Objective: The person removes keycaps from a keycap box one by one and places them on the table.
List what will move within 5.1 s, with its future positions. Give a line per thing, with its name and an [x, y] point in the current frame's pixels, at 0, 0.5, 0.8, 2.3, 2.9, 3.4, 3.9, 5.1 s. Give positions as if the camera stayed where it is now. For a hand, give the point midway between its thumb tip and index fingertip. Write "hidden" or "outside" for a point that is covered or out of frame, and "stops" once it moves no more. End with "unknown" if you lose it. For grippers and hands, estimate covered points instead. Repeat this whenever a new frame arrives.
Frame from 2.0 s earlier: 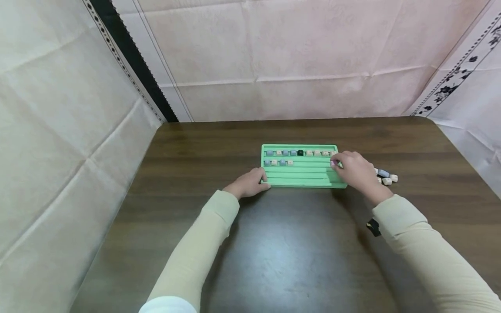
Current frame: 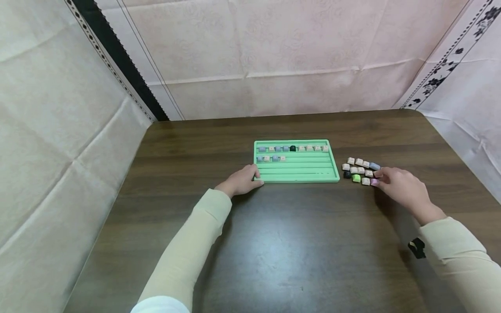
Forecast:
cream keycap: [283, 158] [283, 158] [283, 158] [282, 159] [284, 158] [296, 157] [320, 166] [387, 181]
right hand: [372, 178] [359, 169] [335, 164] [278, 160] [282, 156] [292, 158] [316, 166] [382, 179]

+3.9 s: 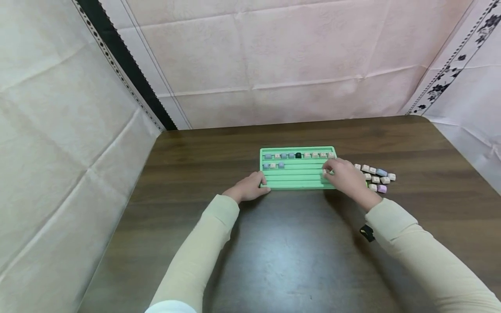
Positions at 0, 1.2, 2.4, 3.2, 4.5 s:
cream keycap: [325, 171] [394, 186] hidden [392, 191] [392, 191]
right hand: [321, 171] [389, 184] [380, 178] [331, 167] [278, 166]

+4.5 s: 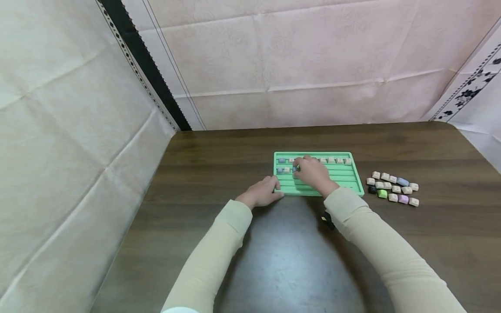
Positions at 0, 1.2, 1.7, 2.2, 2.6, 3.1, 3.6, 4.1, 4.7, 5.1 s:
blue keycap: [295, 170] [305, 164] [338, 164] [368, 168] [368, 172] stops
right hand: [292, 170] [302, 165] [335, 164] [365, 166] [367, 170] [367, 170] [357, 163] [326, 160] [294, 166] [284, 168]

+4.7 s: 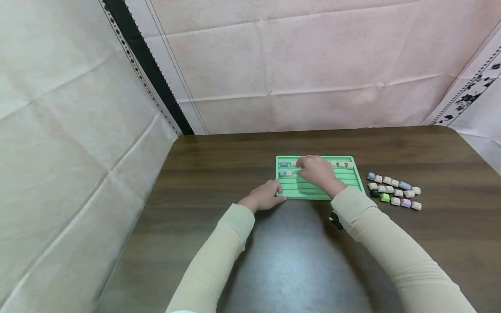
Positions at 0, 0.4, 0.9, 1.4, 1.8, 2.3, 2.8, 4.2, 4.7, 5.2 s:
cream keycap: [289, 174] [289, 173] [288, 173] [301, 165] [322, 164] [353, 163] [376, 168] hidden [376, 170] [376, 170]
right hand: [296, 169] [286, 171] [287, 172] [299, 167] [320, 163] [350, 162] [373, 166] [344, 159] [305, 163] [282, 170]

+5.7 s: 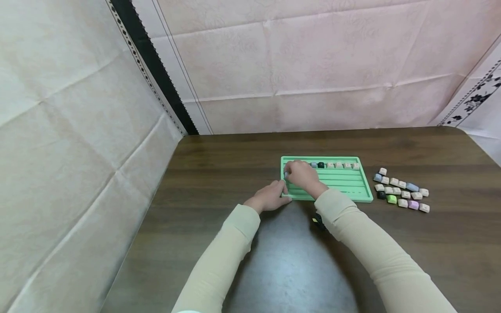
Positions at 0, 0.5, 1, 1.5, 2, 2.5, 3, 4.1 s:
blue keycap: [287, 175] [291, 172] [307, 164] [341, 162] [380, 165] [394, 170] [392, 172] hidden
right hand: [284, 174] [288, 170] [305, 163] [338, 160] [374, 161] [391, 167] [390, 170] [360, 161]

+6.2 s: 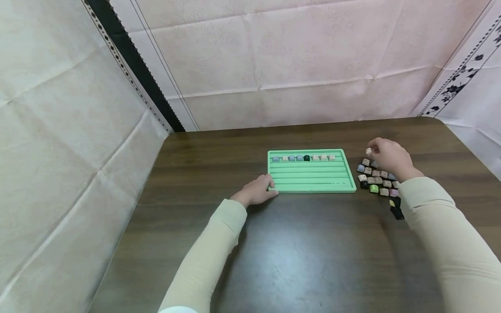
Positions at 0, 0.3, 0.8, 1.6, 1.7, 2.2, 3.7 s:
cream keycap: [369, 151] [380, 157] [383, 165] stops
right hand: [366, 150] [377, 157] [383, 165] [379, 154] [376, 153] [350, 151] [329, 158]

